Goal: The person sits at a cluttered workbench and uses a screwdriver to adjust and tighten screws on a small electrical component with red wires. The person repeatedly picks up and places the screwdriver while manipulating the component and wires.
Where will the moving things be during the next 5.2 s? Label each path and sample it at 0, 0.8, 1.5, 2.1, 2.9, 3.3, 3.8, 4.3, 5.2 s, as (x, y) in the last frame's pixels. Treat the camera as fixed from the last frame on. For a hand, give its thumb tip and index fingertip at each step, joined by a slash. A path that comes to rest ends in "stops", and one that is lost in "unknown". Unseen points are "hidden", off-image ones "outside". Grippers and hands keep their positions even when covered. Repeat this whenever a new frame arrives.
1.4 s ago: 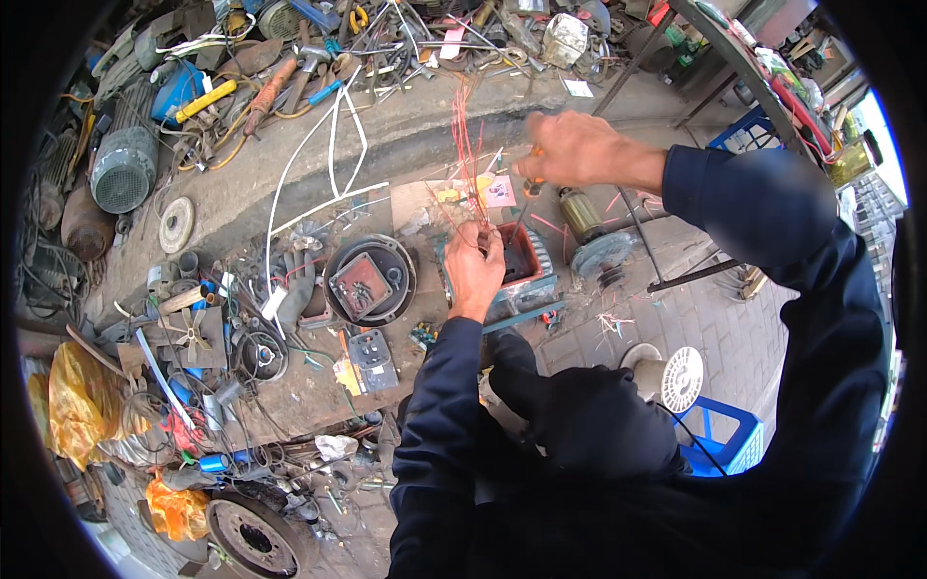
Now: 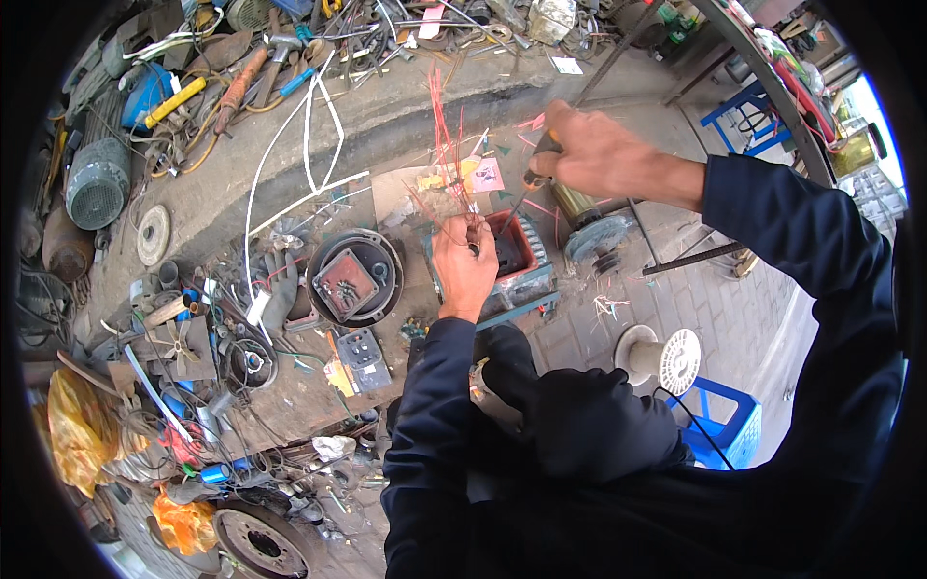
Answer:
orange and black screwdriver: (533, 179) (531, 193) (538, 183) (534, 196) (542, 189) (533, 195) (529, 180) (588, 152) (576, 141)
bundle of red wires: (452, 162) (452, 162) (448, 156) (454, 161) (451, 159) (450, 160) (453, 156) (441, 166) (497, 155)
left hand: (484, 226)/(478, 225) (484, 225)/(477, 224) (484, 226)/(477, 224) (483, 223)/(477, 223) (484, 225)/(477, 222) (482, 223)/(475, 222) (484, 226)/(476, 225) (474, 246)/(464, 237) (577, 166)/(580, 192)
right hand: (538, 163)/(550, 130) (547, 184)/(553, 153) (547, 173)/(553, 140) (547, 188)/(542, 152) (559, 191)/(557, 149) (540, 188)/(544, 154) (527, 177)/(536, 150) (604, 147)/(607, 155) (547, 230)/(534, 219)

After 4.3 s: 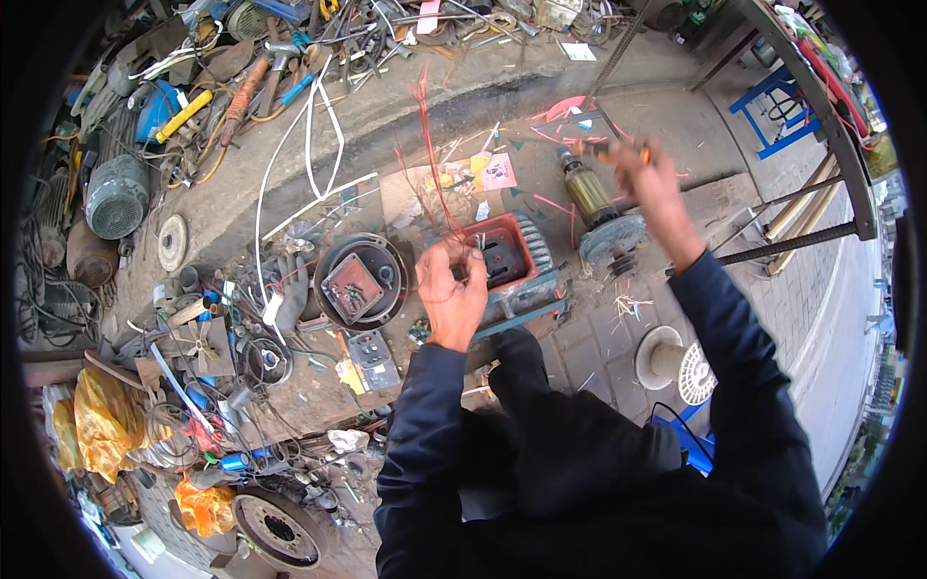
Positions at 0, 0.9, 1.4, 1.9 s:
orange and black screwdriver: (594, 148) (584, 135) (549, 216) (559, 211)
bundle of red wires: (435, 171) (474, 163) (474, 163) (493, 142)
left hand: (473, 252)/(462, 243) (560, 172)/(570, 199) (281, 281)/(289, 239) (492, 218)/(491, 212)
right hand: (611, 142)/(616, 150) (556, 232)/(544, 219) (528, 269)/(516, 249) (537, 259)/(532, 247)

